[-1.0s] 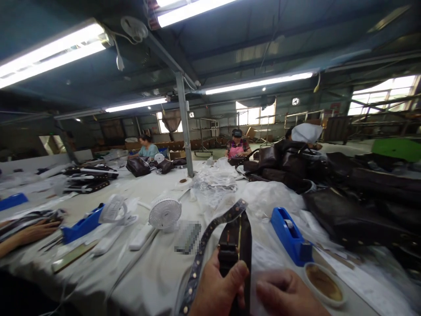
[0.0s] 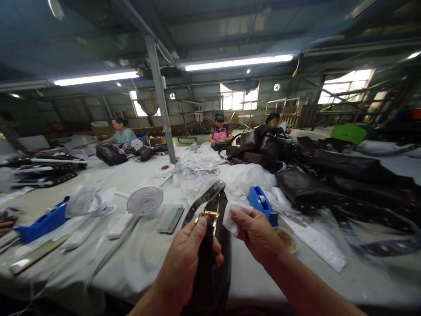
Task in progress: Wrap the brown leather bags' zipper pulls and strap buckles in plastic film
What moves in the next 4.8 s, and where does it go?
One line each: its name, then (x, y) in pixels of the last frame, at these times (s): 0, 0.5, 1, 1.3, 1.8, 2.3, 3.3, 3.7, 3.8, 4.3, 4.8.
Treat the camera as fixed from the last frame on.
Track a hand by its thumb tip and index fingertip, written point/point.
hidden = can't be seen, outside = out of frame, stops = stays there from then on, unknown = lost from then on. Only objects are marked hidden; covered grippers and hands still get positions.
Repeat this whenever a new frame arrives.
brown leather bag with studded strap: (212, 241) (208, 248) (197, 253) (196, 258) (193, 266) (194, 261) (195, 260) stops
clear plastic film sleeve: (231, 219) (219, 213) (208, 213) (208, 217) (202, 222) (204, 214) (197, 219) (194, 218) (193, 219) (193, 217) (192, 221)
left hand: (207, 217)/(215, 225) (205, 229)/(213, 244) (204, 233)/(212, 247) (208, 238)/(215, 254) (208, 238)/(215, 251) (204, 241)/(211, 259) (202, 235)/(203, 231) (199, 235)/(200, 229) (198, 235)/(201, 228) (196, 238)/(200, 231) (191, 232)/(188, 222)
right hand: (230, 210)/(233, 221) (221, 203)/(226, 215) (211, 206)/(212, 216) (209, 209)/(208, 217) (200, 224)/(201, 233) (203, 215)/(202, 221) (198, 228)/(204, 247) (204, 234)/(200, 231) (202, 234)/(198, 235) (201, 235)/(198, 237) (205, 234)/(203, 246)

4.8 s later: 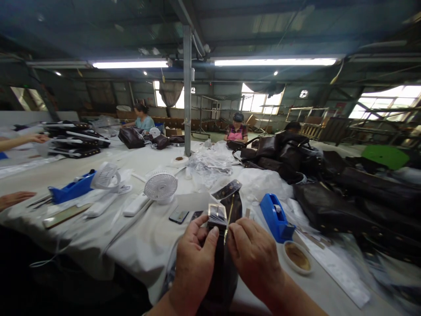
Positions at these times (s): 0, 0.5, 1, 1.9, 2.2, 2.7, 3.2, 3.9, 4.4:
brown leather bag with studded strap: (221, 253) (217, 246) (221, 244) (225, 236) (225, 236) (228, 257) (229, 252) (224, 250) (222, 246)
clear plastic film sleeve: (217, 215) (210, 213) (218, 217) (218, 218) (219, 225) (221, 225) (228, 223) (229, 222) (218, 228)
left hand: (218, 227)/(210, 215) (211, 227)/(208, 219) (209, 229)/(214, 222) (200, 238)/(206, 241) (199, 241)/(205, 243) (207, 249)/(210, 257) (218, 255)/(221, 265) (230, 275)/(229, 285) (222, 272)/(224, 289)
right hand: (231, 232)/(228, 243) (225, 240)/(220, 244) (212, 253)/(209, 259) unknown

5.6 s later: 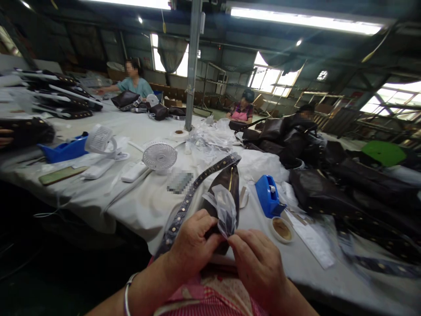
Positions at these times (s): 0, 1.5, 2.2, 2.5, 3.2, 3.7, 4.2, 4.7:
brown leather bag with studded strap: (218, 209) (218, 214) (216, 213) (219, 212) (262, 217) (235, 224) (223, 218) (221, 216)
clear plastic film sleeve: (225, 211) (234, 218) (225, 222) (227, 223) (250, 231) (233, 209) (224, 206) (221, 201)
left hand: (219, 232)/(220, 238) (209, 231)/(212, 239) (180, 228)/(178, 228) (180, 226)/(177, 222) (208, 157)/(191, 153) (211, 183)/(213, 190) (210, 233)/(223, 229) (215, 209)/(214, 207)
right hand: (239, 247)/(227, 242) (235, 224)/(234, 236) (235, 231)/(238, 251) (238, 234)/(237, 253) (270, 229)/(253, 228) (222, 233)/(212, 240) (229, 203)/(222, 226) (219, 210)/(208, 198)

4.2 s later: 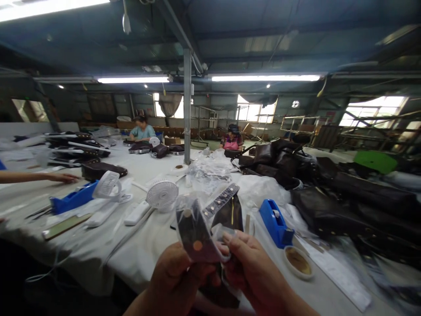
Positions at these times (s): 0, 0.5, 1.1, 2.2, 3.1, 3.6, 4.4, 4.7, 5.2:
brown leather bag with studded strap: (222, 246) (223, 246) (229, 242) (232, 242) (232, 241) (231, 243) (238, 237) (240, 228) (235, 220)
clear plastic film sleeve: (222, 235) (222, 231) hidden (241, 274) (235, 269) (234, 274) (236, 254) (231, 243) (222, 227)
left hand: (211, 259)/(223, 256) (216, 238)/(215, 237) (224, 244)/(222, 245) (219, 241)/(223, 241) (222, 254)/(232, 249) (223, 236)/(222, 246) (240, 212)/(235, 218) (242, 219)/(240, 222) (237, 198)/(234, 205)
right hand: (225, 231)/(223, 255) (221, 240)/(210, 230) (230, 233)/(221, 223) (222, 247)/(215, 246) (221, 240)/(218, 249) (226, 254)/(221, 256) (240, 227)/(237, 230) (244, 204)/(243, 214) (235, 209)/(232, 212)

